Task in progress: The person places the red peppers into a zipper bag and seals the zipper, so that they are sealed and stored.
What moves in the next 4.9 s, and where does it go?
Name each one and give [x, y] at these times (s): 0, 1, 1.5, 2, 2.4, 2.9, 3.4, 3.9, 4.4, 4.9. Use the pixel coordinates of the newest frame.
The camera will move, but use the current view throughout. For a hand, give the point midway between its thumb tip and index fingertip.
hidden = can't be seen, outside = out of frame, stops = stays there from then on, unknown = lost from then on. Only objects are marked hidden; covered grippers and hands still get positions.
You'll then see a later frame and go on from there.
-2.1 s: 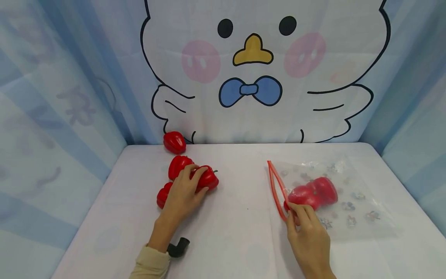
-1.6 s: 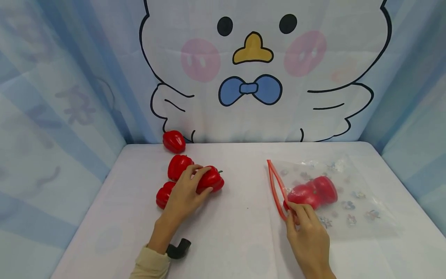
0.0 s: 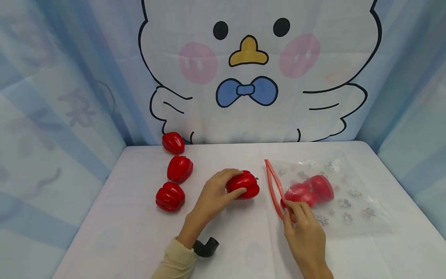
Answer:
red bell pepper: [242, 184] [263, 187] [271, 185] [278, 184] [282, 182] [284, 181] [288, 179] [295, 179] stops
left hand: [245, 181] [263, 180] [270, 177] [274, 183] [274, 182] [276, 182] [280, 182] [281, 185] [284, 191] [277, 189]

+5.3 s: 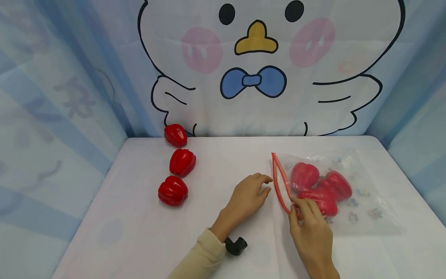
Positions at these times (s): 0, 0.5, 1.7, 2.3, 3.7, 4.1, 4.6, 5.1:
red bell pepper: [173, 191] [173, 191] [173, 191] [173, 191] [173, 190] [173, 191] [178, 196] [188, 202]
left hand: [271, 185] [246, 182] [192, 172] [183, 179] [176, 184] [175, 184] [180, 189] [190, 194]

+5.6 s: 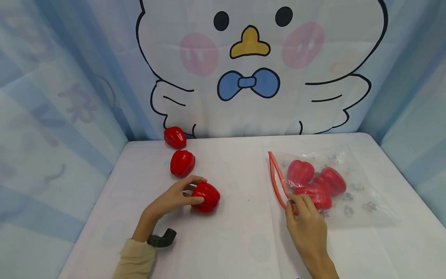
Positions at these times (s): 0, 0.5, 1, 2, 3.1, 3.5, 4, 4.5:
red bell pepper: [206, 197] [220, 188] [239, 183] [268, 177] [282, 180] [285, 177] [289, 174] [294, 173]
left hand: [207, 189] [220, 181] [239, 175] [266, 169] [277, 177] [279, 173] [280, 174] [285, 178]

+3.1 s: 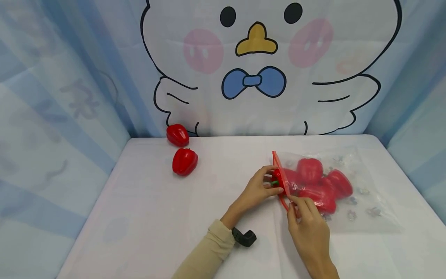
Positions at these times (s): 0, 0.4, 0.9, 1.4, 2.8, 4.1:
red bell pepper: [286, 181] [290, 179] [293, 176] [299, 174] stops
left hand: [281, 178] [283, 174] [284, 175] [289, 179] [252, 164] [192, 154]

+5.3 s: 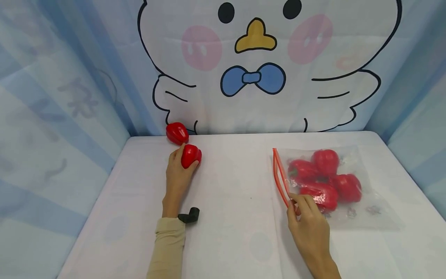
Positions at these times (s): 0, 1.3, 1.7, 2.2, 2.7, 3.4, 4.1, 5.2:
red bell pepper: [190, 157] [229, 163] [241, 166] [254, 174] [259, 178] [266, 182] [270, 183] [281, 189]
left hand: [193, 153] [229, 157] [240, 161] [252, 170] [258, 174] [264, 177] [268, 180] [280, 187]

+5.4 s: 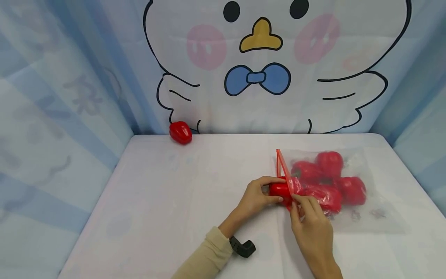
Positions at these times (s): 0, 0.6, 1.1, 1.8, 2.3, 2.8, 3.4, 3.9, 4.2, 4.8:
red bell pepper: [286, 191] [290, 192] [290, 192] [303, 193] [307, 192] [313, 191] stops
left hand: [285, 189] [284, 188] [282, 188] [290, 192] [292, 191] [292, 192] [291, 192] [283, 185] [271, 175] [239, 146]

